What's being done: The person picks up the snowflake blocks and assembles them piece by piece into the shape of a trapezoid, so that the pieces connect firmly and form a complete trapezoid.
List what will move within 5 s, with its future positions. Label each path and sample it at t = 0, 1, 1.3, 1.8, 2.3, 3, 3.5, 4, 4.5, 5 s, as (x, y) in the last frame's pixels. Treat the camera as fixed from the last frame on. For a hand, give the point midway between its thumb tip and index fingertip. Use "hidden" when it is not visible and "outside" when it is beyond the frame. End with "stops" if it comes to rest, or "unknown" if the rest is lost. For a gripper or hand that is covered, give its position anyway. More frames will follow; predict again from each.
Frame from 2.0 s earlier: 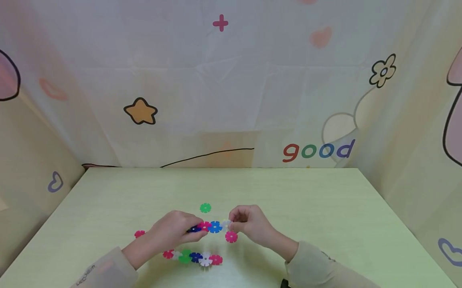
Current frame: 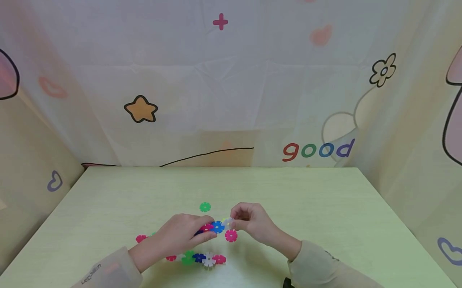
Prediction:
white snowflake block: (230, 223) (231, 226) (239, 214) (228, 224) (228, 227) (228, 227) (228, 228) (227, 231) (224, 226) (225, 225)
right hand: (232, 216) (234, 220) (242, 209) (232, 216) (232, 219) (233, 218) (232, 220) (232, 222) (231, 219) (231, 219)

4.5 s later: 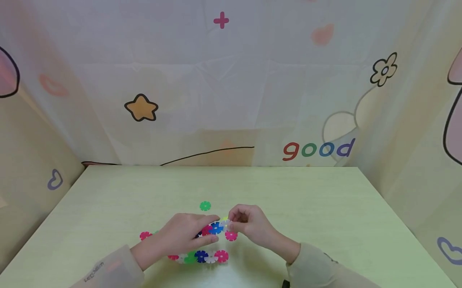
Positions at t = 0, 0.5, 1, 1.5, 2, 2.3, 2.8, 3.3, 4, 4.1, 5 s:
multicolored snowflake block assembly: (191, 254) (191, 255) (179, 247) (174, 245) (174, 245) (174, 245) (176, 246) (184, 247) (196, 242) (197, 242) (209, 242)
white snowflake block: (224, 225) (225, 223) (210, 212) (205, 208) (205, 208) (205, 209) (205, 207) (209, 204) (218, 201) stops
pink snowflake block: (231, 235) (231, 235) (231, 235) (230, 235) (231, 235) (234, 241) (237, 244) (238, 228) (228, 213) (228, 213) (225, 210)
left hand: (224, 224) (226, 222) (211, 210) (207, 207) (207, 207) (207, 207) (208, 206) (213, 203) (221, 200) stops
right hand: (231, 218) (231, 218) (236, 221) (234, 230) (235, 231) (238, 235) (239, 238) (242, 222) (233, 208) stops

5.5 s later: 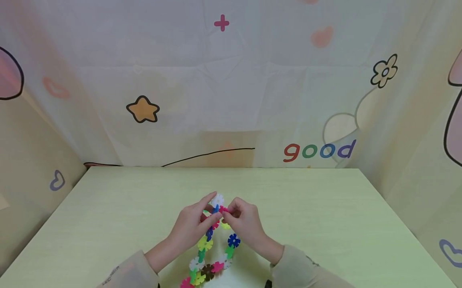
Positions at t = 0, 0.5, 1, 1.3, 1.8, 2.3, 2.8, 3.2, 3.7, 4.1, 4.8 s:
multicolored snowflake block assembly: (212, 243) (216, 245) (222, 247) (221, 252) (209, 249) (195, 238) (194, 238) (196, 237) (200, 237) (204, 238) (207, 240)
white snowflake block: (218, 200) (218, 201) (215, 205) (212, 213) (194, 207) (184, 196) (184, 195) (186, 194) (191, 194) (197, 195) (203, 198)
pink snowflake block: (223, 210) (224, 209) (223, 212) (219, 218) (202, 213) (191, 202) (191, 202) (193, 201) (198, 200) (204, 201) (210, 206)
yellow snowflake block: (226, 225) (226, 225) (226, 225) (226, 225) (226, 225) (226, 225) (227, 224) (232, 222) (236, 208) (225, 209) (218, 213)
left hand: (225, 200) (226, 200) (226, 203) (225, 210) (209, 204) (199, 193) (198, 192) (200, 192) (204, 191) (210, 192) (214, 197)
right hand: (227, 209) (226, 209) (226, 211) (223, 217) (232, 212) (230, 215) (230, 220) (237, 216) (240, 202) (230, 203) (223, 206)

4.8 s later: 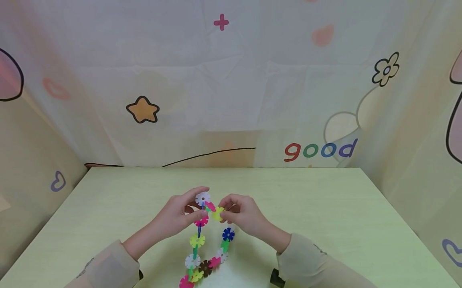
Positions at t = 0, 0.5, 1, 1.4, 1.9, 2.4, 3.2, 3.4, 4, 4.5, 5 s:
multicolored snowflake block assembly: (208, 241) (209, 242) (211, 244) (210, 246) (208, 247) (177, 237) (166, 233) (166, 233) (166, 233) (174, 235) (188, 235)
white snowflake block: (203, 198) (204, 200) (206, 201) (204, 204) (198, 204) (168, 194) (155, 191) (155, 191) (155, 192) (163, 193) (177, 192)
pink snowflake block: (210, 206) (211, 207) (212, 209) (210, 210) (205, 209) (175, 199) (162, 196) (162, 196) (163, 197) (171, 197) (184, 197)
yellow snowflake block: (218, 214) (218, 215) (219, 216) (218, 217) (214, 216) (183, 206) (171, 202) (170, 202) (171, 203) (179, 204) (193, 203)
green snowflake block: (208, 210) (208, 210) (208, 210) (208, 210) (208, 210) (208, 210) (208, 210) (205, 207) (216, 210) (224, 211) (220, 207)
left hand: (214, 197) (215, 199) (217, 201) (221, 203) (215, 203) (188, 191) (175, 186) (174, 186) (175, 187) (183, 188) (196, 189)
right hand: (223, 206) (223, 207) (223, 209) (223, 210) (222, 209) (227, 193) (212, 201) (211, 202) (223, 206) (231, 207) (226, 202)

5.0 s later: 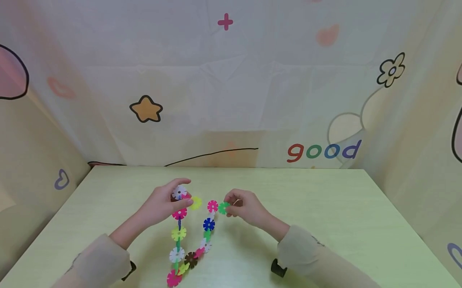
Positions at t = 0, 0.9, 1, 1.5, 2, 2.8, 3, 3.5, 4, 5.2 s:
multicolored snowflake block assembly: (191, 234) (203, 234) (203, 234) (205, 235) (208, 235) (216, 234) (211, 236) (222, 240) (220, 240) (227, 241)
white snowflake block: (180, 192) (187, 193) (187, 193) (189, 194) (189, 195) (194, 196) (193, 196) (195, 207) (193, 206) hidden
pink snowflake block: (187, 197) (196, 197) (196, 197) (197, 198) (198, 199) (203, 198) (202, 198) hidden hidden hidden
yellow snowflake block: (196, 203) (205, 202) (205, 202) (206, 203) (207, 203) (212, 203) (211, 203) (215, 207) (211, 206) (219, 210)
left hand: (199, 189) (207, 189) (207, 189) (208, 190) (207, 191) (211, 191) (211, 193) (219, 200) (218, 201) (225, 204)

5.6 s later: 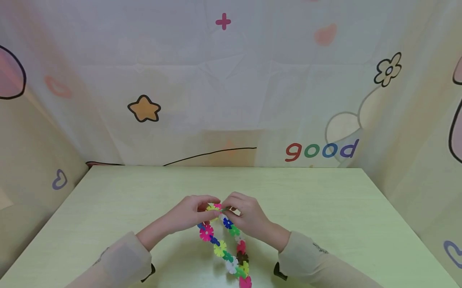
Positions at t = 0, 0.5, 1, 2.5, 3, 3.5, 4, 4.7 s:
yellow snowflake block: (213, 210) (212, 211) (214, 212) (205, 213) stops
green snowflake block: (224, 210) (224, 211) (225, 213) (215, 210) stops
left hand: (225, 204) (227, 208) (228, 211) (217, 208) stops
right hand: (225, 208) (233, 200) (228, 203) (228, 198) (231, 197) (230, 199) stops

